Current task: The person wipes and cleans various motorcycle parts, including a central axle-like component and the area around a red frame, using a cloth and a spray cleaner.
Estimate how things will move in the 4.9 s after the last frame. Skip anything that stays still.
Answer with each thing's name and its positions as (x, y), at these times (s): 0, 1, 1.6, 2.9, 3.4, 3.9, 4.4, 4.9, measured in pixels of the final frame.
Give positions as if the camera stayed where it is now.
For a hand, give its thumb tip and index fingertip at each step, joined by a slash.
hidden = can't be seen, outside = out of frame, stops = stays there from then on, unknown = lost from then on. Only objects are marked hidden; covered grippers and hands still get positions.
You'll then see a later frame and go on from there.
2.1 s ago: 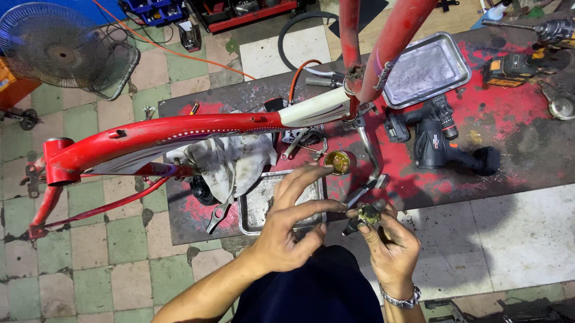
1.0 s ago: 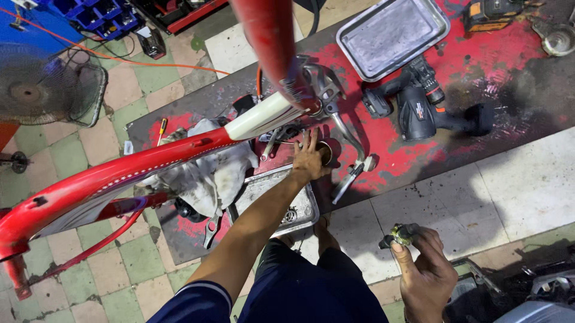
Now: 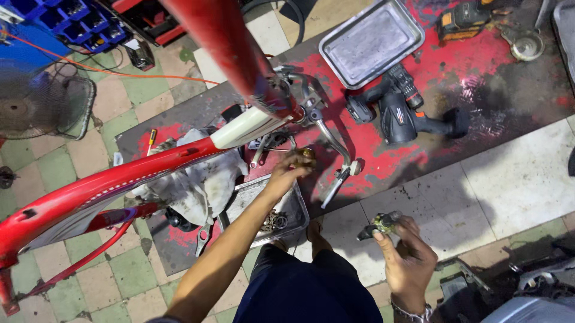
black bottom bracket axle: (377, 227) (338, 227) (334, 232) (337, 230) (322, 223) (313, 215) (310, 219) (306, 217)
greased ball bearing ring: (383, 223) (340, 226) (335, 232) (339, 227) (323, 223) (314, 218) (305, 214) (301, 211)
left hand: (310, 171)/(311, 161) (297, 268)/(311, 235) (294, 282)/(311, 241) (284, 284)/(292, 242) (288, 275)/(296, 230) (287, 268)/(287, 225) (294, 277)/(282, 222) (299, 271)/(281, 224)
right hand: (374, 235)/(384, 220) (334, 237)/(340, 217) (328, 240)/(335, 223) (336, 242)/(330, 224) (318, 236)/(324, 217) (310, 228)/(324, 213) (305, 223)/(318, 218) (305, 223)/(314, 217)

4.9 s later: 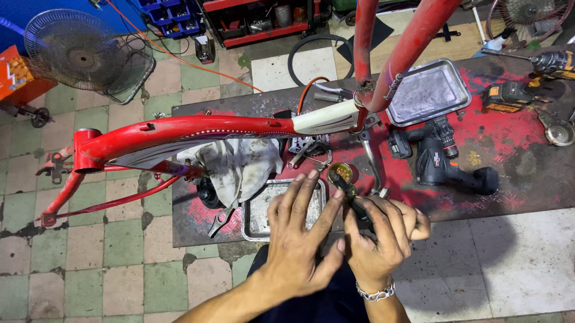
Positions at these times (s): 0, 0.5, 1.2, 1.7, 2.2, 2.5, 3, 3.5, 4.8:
black bottom bracket axle: (352, 199) (363, 201) (364, 206) (376, 203) (374, 197) (383, 196) (384, 197) (291, 215) (111, 204)
greased ball bearing ring: (349, 193) (359, 194) (359, 194) (374, 195) (375, 199) (383, 198) (384, 201) (290, 211) (111, 211)
left hand: (342, 243)/(337, 194) (332, 241)/(340, 204) (332, 225)/(354, 198) (286, 184)/(331, 186) (351, 232)/(359, 193) (339, 225)/(352, 201) (300, 198)/(333, 196) (250, 219)/(241, 195) (97, 224)/(94, 223)
right hand: (349, 206)/(361, 200) (355, 205)/(373, 198) (358, 206)/(372, 202) (368, 205)/(386, 203) (369, 209)/(384, 207) (377, 207)/(392, 203) (377, 212)/(389, 206) (291, 225)/(301, 208) (112, 181)/(95, 143)

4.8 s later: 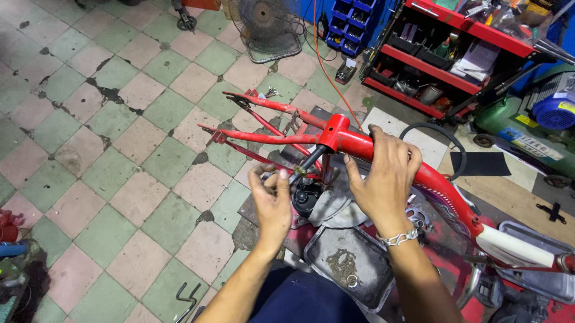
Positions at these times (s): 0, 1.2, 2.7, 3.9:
black bottom bracket axle: (305, 165) (332, 141) (300, 215) (323, 218)
greased ball bearing ring: (300, 170) (326, 152) (295, 214) (283, 199)
left hand: (285, 173)/(274, 167) (318, 165)/(302, 155) (296, 232)/(298, 185) (281, 212)/(276, 169)
right hand: (344, 157)/(374, 125) (335, 165)/(380, 127) (313, 224)/(308, 185) (320, 226)/(333, 186)

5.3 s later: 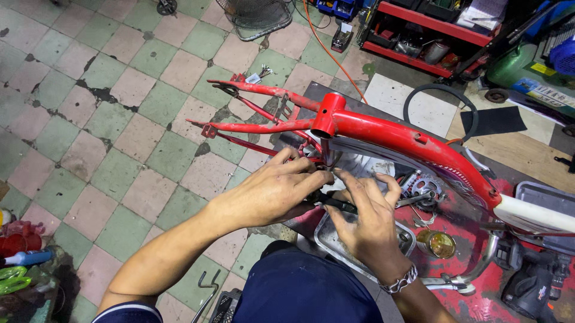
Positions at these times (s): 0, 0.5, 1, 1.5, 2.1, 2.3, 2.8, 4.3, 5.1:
black bottom bracket axle: (334, 203) (330, 200) (316, 206) (311, 175) (321, 153) (319, 142) (330, 120) (343, 107) (343, 107)
greased ball bearing ring: hidden (314, 198) (310, 208) (301, 192) (318, 158) (315, 148) (324, 132) (335, 127) (335, 127)
stained white cloth: (361, 170) (361, 170) (361, 170) (361, 170) (361, 170) (361, 170) (361, 170) (361, 170) (398, 168)
left hand: (310, 199)/(328, 178) (315, 222)/(319, 167) (292, 216)/(288, 228) (286, 210)/(295, 227) (308, 176)/(317, 193) (305, 168)/(314, 184) (318, 149)/(326, 164) (328, 179)/(348, 186) (364, 210)/(367, 186)
right hand: (327, 209)/(338, 169) (327, 206)/(340, 167) (328, 207)/(329, 169) (364, 158)/(391, 117) (361, 133)/(394, 87) (359, 134)/(392, 87) (359, 135)/(395, 89) (359, 206)/(357, 204) (372, 174)/(369, 176)

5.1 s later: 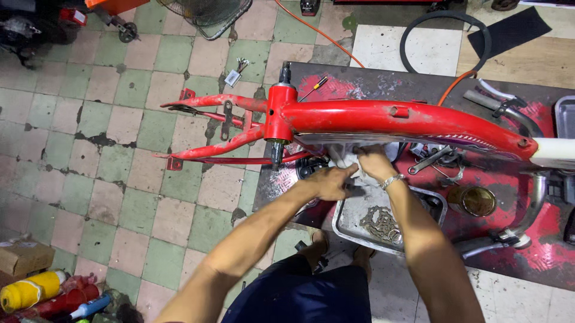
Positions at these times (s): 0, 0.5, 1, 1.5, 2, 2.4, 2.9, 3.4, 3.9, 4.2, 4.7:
stained white cloth: (354, 161) (358, 167) (367, 153) (365, 145) (364, 156) (365, 170) (345, 178) (345, 178) (345, 178) (345, 178) (346, 186)
round metal bearing cup: (430, 203) (430, 203) (430, 203) (430, 203) (430, 203) (428, 208) (392, 230) (339, 248) (313, 246) (326, 249) (357, 258)
left hand: (357, 194)/(354, 167) (371, 194)/(377, 183) (352, 153)/(363, 153) (355, 154)/(354, 148) (370, 160)/(361, 156) (356, 188)/(356, 163) (372, 230)/(383, 226) (320, 247)/(338, 244) (281, 255)/(299, 250) (302, 254)/(315, 251) (322, 224)/(318, 217)
right hand: (358, 150)/(357, 152) (371, 135)/(365, 130) (370, 137)/(373, 137) (363, 161)/(368, 155) (384, 171)/(389, 171) (436, 203)/(433, 203) (409, 249)/(438, 231) (338, 289)/(364, 254) (291, 286)/(301, 256) (308, 281)/(323, 254) (345, 278)/(353, 252)

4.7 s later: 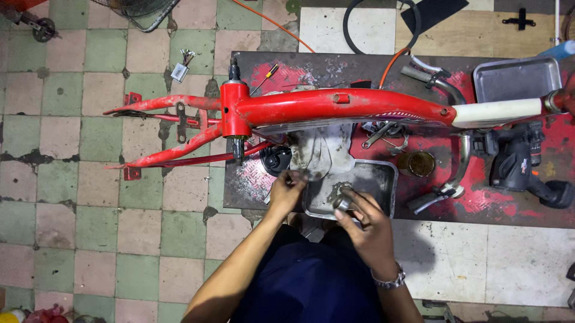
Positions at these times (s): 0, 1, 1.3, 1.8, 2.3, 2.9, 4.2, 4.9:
stained white cloth: (321, 153) (313, 146) (315, 146) (319, 148) (320, 146) (317, 148) (323, 142) (322, 139)
round metal bearing cup: (342, 203) (324, 167) (320, 167) (322, 172) (324, 176) (327, 166) (326, 161) (323, 159)
left hand: (307, 182)/(302, 177) (312, 175)/(313, 170) (308, 172)/(311, 169) (315, 177)/(315, 174) (320, 171)/(320, 161) (294, 158)/(301, 148) (318, 164)/(316, 159) (314, 160)/(315, 153)
right hand: (338, 211)/(341, 190) (327, 172)/(322, 160) (321, 175)/(320, 160) (319, 176)/(320, 166) (334, 161)/(324, 176) (335, 164)/(325, 161) (326, 164)/(323, 164) (323, 168)/(322, 155)

